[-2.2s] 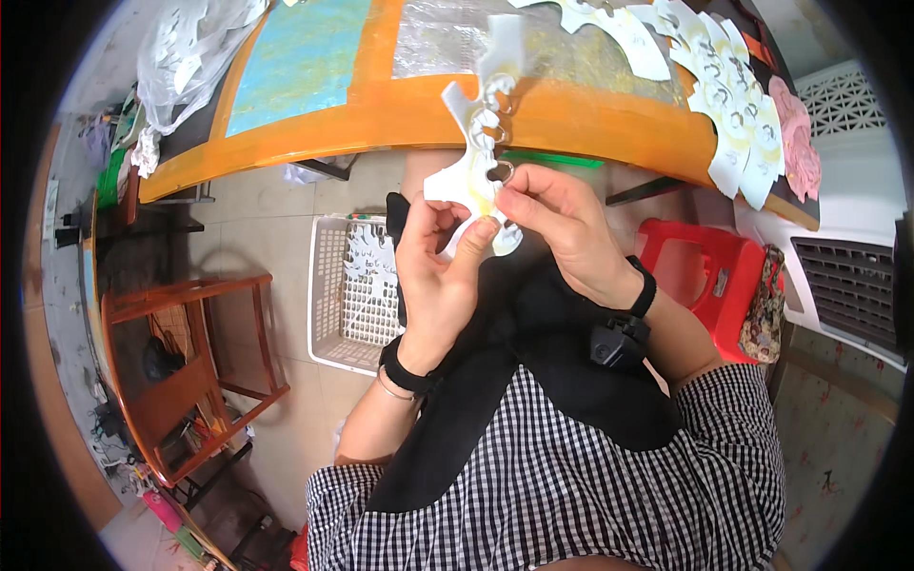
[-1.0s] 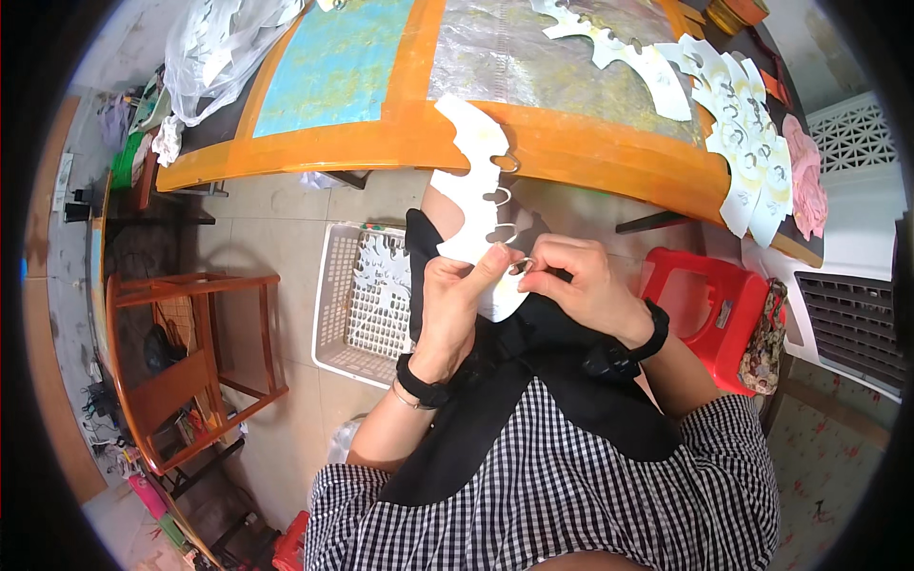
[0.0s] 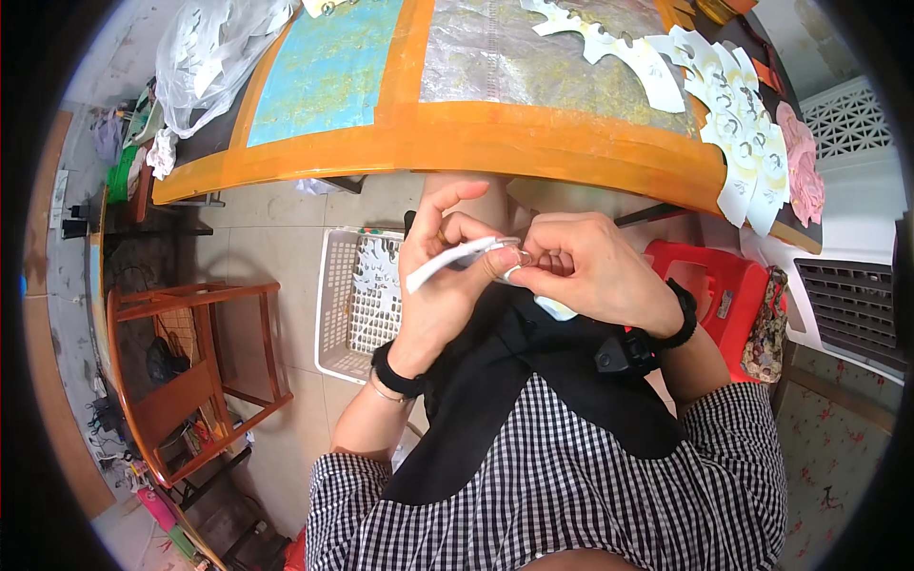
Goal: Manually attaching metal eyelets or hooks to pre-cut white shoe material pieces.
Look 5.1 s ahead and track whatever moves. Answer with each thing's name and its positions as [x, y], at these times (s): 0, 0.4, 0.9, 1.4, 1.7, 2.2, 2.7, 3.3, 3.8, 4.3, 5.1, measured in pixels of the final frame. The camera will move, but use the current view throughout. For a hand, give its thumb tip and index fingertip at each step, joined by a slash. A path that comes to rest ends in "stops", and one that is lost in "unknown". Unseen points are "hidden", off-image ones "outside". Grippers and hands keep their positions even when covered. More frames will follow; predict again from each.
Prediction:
white shoe piece with metal loops: [500, 251] [497, 262] [499, 250] [490, 235] [485, 220] [517, 278] [529, 296] [522, 257] [551, 217] [742, 63] hidden
left hand: [516, 254]/[480, 190] [493, 226]/[483, 192] [478, 213]/[481, 196] [505, 239]/[475, 201] [496, 232]/[457, 191] [508, 286]/[517, 253] [467, 241]/[527, 241] [535, 273]/[531, 250] [565, 243]/[560, 216] [606, 170]/[614, 129] [536, 13]/outside
right hand: [520, 278]/[542, 268] [532, 263]/[531, 251] [516, 235]/[520, 246] [523, 228]/[509, 221] [522, 256]/[530, 250] [543, 290]/[549, 277] [552, 280]/[553, 282] [553, 288]/[556, 279] [605, 266]/[591, 226] [783, 144]/[770, 110] [634, 49]/[632, 30]

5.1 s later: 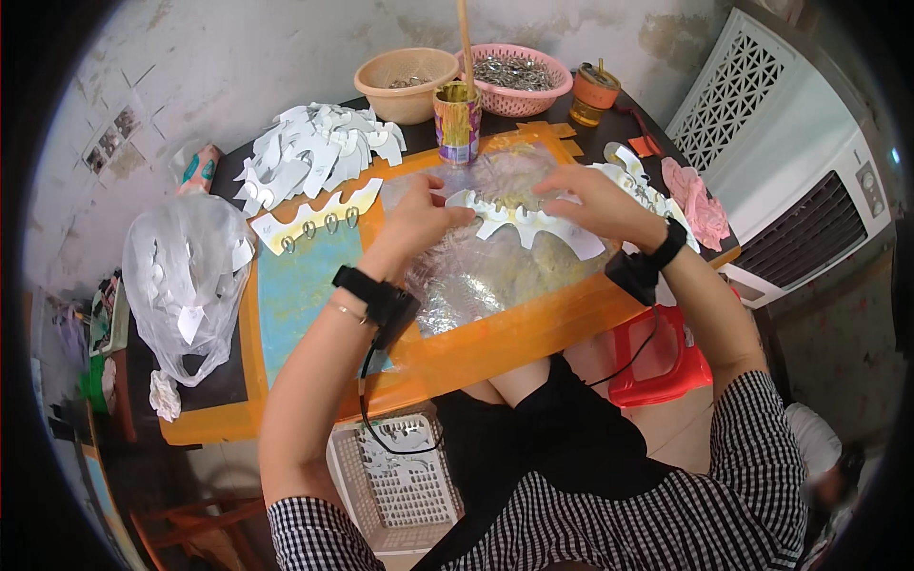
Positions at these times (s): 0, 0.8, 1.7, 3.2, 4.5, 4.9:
white shoe piece with metal loops: [520, 221] [518, 222] [499, 276] [510, 275] [523, 266] [523, 279]
left hand: [470, 213]/[443, 191] [437, 182]/[453, 189] [522, 286]/[489, 244] [536, 292]/[497, 239] [543, 279]/[485, 235] [536, 276]/[490, 236]
right hand: [551, 211]/[542, 191] [522, 217]/[525, 194] [530, 274]/[519, 256] [533, 271]/[531, 263] [548, 267]/[543, 224] [548, 273]/[537, 230]

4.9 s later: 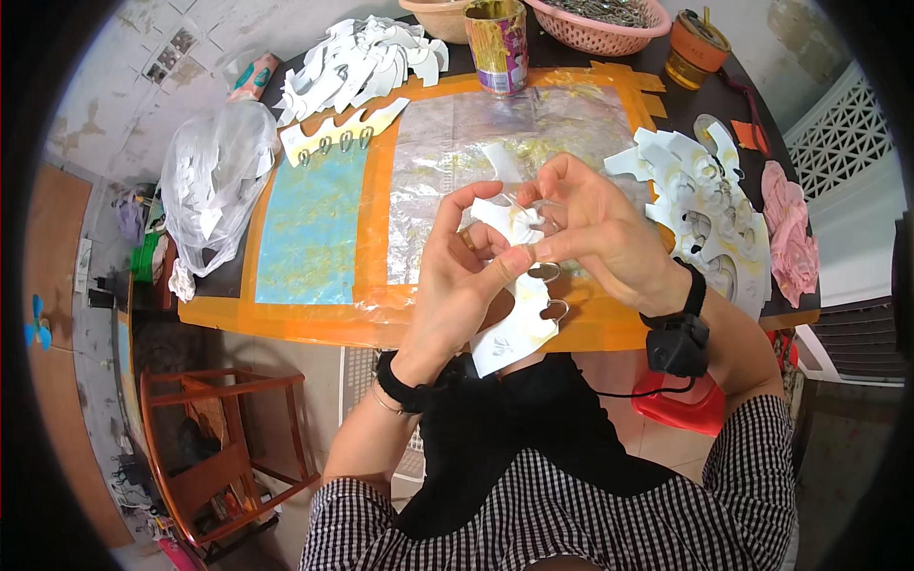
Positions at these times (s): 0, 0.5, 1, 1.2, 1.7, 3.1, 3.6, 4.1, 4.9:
white shoe piece with metal loops: [521, 250] [522, 241] [505, 247] [488, 243] [487, 247] [508, 271] [513, 271] [518, 272] [505, 261]
left hand: [531, 253]/[495, 186] [535, 264]/[515, 234] [523, 263]/[509, 217] [501, 252]/[494, 220] [495, 258]/[495, 232] [518, 267]/[498, 253] [524, 270]/[494, 254] [522, 295]/[487, 244] [498, 250]/[473, 217]
right hand: [544, 254]/[547, 195] [548, 245]/[548, 182] [530, 256]/[508, 176] [529, 222]/[507, 163] [516, 280]/[525, 266] [534, 255]/[538, 246] [533, 256]/[543, 239] [531, 262]/[519, 186] [518, 273]/[523, 257]

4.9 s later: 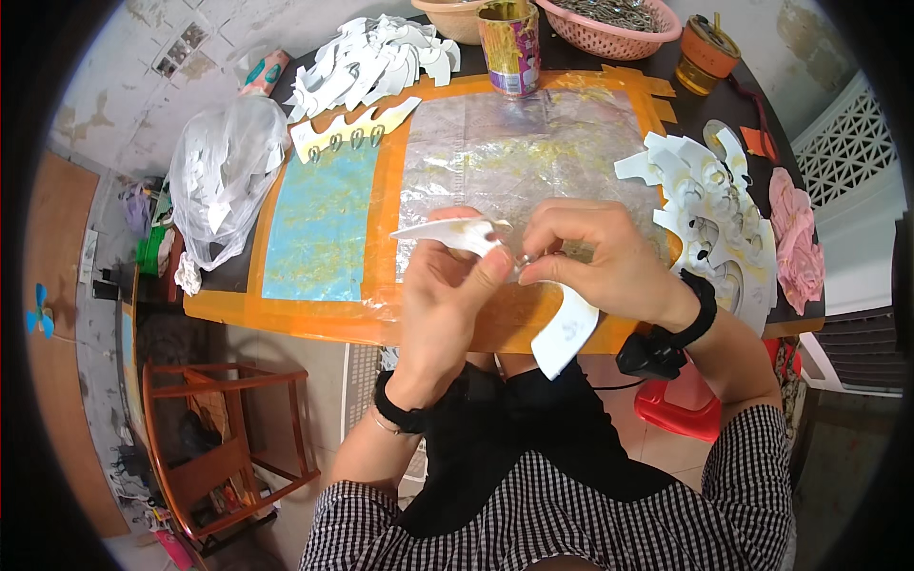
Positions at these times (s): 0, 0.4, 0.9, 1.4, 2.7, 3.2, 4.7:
white shoe piece with metal loops: [514, 263] [517, 277] [507, 264] [509, 260] [483, 237] [486, 250] [501, 230]
left hand: [507, 251]/[482, 218] [492, 239]/[502, 241] [480, 224]/[492, 225] [467, 197]/[478, 202] [481, 237]/[467, 208] [481, 249]/[465, 221] [462, 206]/[486, 205]
right hand: [526, 275]/[532, 259] [538, 273]/[528, 264] [524, 275]/[528, 257] [523, 248]/[516, 251] [529, 234]/[531, 239] [529, 239]/[518, 239] [564, 170]/[529, 232]

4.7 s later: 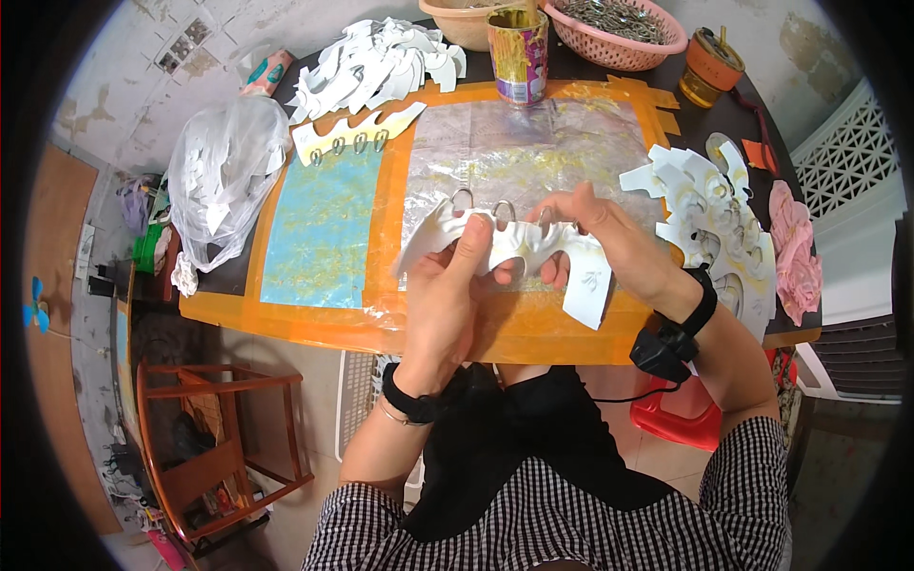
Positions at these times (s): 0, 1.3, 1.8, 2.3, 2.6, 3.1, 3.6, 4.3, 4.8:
white shoe piece with metal loops: [510, 240] [519, 245] [530, 262] [523, 249] [521, 247] [526, 248] [519, 244] [503, 235] [489, 229]
left hand: [473, 215]/[495, 215] [527, 252]/[507, 230] [528, 259]/[518, 236] [525, 250]/[504, 224] [528, 251]/[506, 226] [534, 255]/[512, 234] [521, 250]/[504, 221] [511, 245]/[475, 209] [513, 244]/[482, 212]
right hand: [575, 183]/[537, 242] [554, 228]/[544, 205] [562, 234]/[557, 221] [596, 187]/[603, 182] [567, 223]/[575, 213] [580, 215]/[587, 210] [581, 188]/[583, 207] [556, 214]/[560, 230] [559, 230]/[576, 243]

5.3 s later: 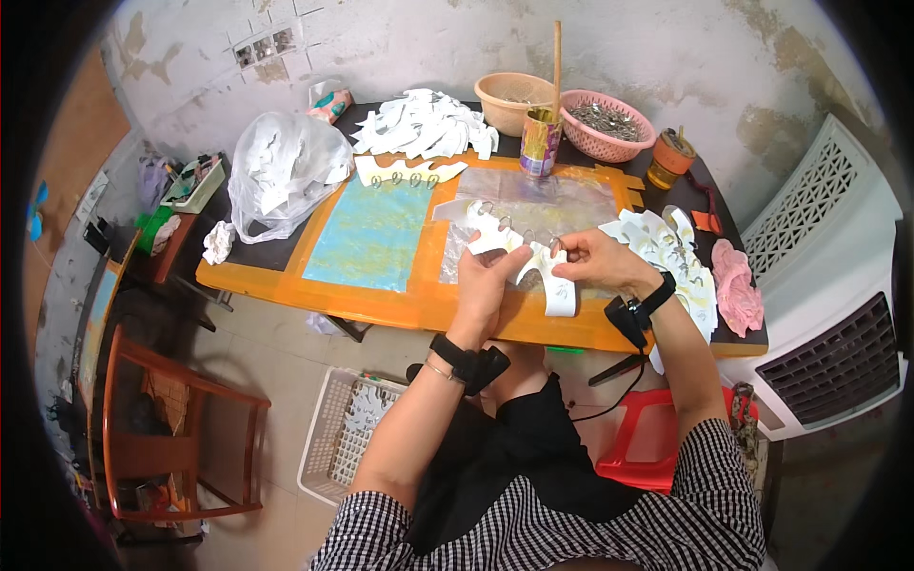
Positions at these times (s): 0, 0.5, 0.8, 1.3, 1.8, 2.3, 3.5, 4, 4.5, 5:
white shoe piece with metal loops: [517, 247] [518, 241] [510, 240] [516, 241] [657, 291] [651, 258] stops
yellow-glued white shoe piece with metal loops: [407, 173] [407, 173] [407, 173] [407, 173] [407, 173] [407, 173] [406, 179] [449, 171] [537, 257] [528, 268]
left hand: [525, 249]/[510, 231] [527, 243]/[510, 223] [516, 238]/[507, 218] [518, 237]/[518, 225] [540, 264]/[538, 249] [555, 302]/[558, 287] [362, 173]/[359, 175] [411, 128]/[395, 117] [561, 225]/[564, 219] [544, 244]/[556, 245]
right hand: [553, 271]/[551, 269] [601, 195]/[564, 233] [532, 266]/[529, 224] [530, 248]/[525, 223] [683, 262]/[673, 232] [663, 246]/[657, 232] [438, 176]/[438, 167] [500, 187]/[496, 176] [508, 336]/[502, 304] [584, 286]/[576, 270]

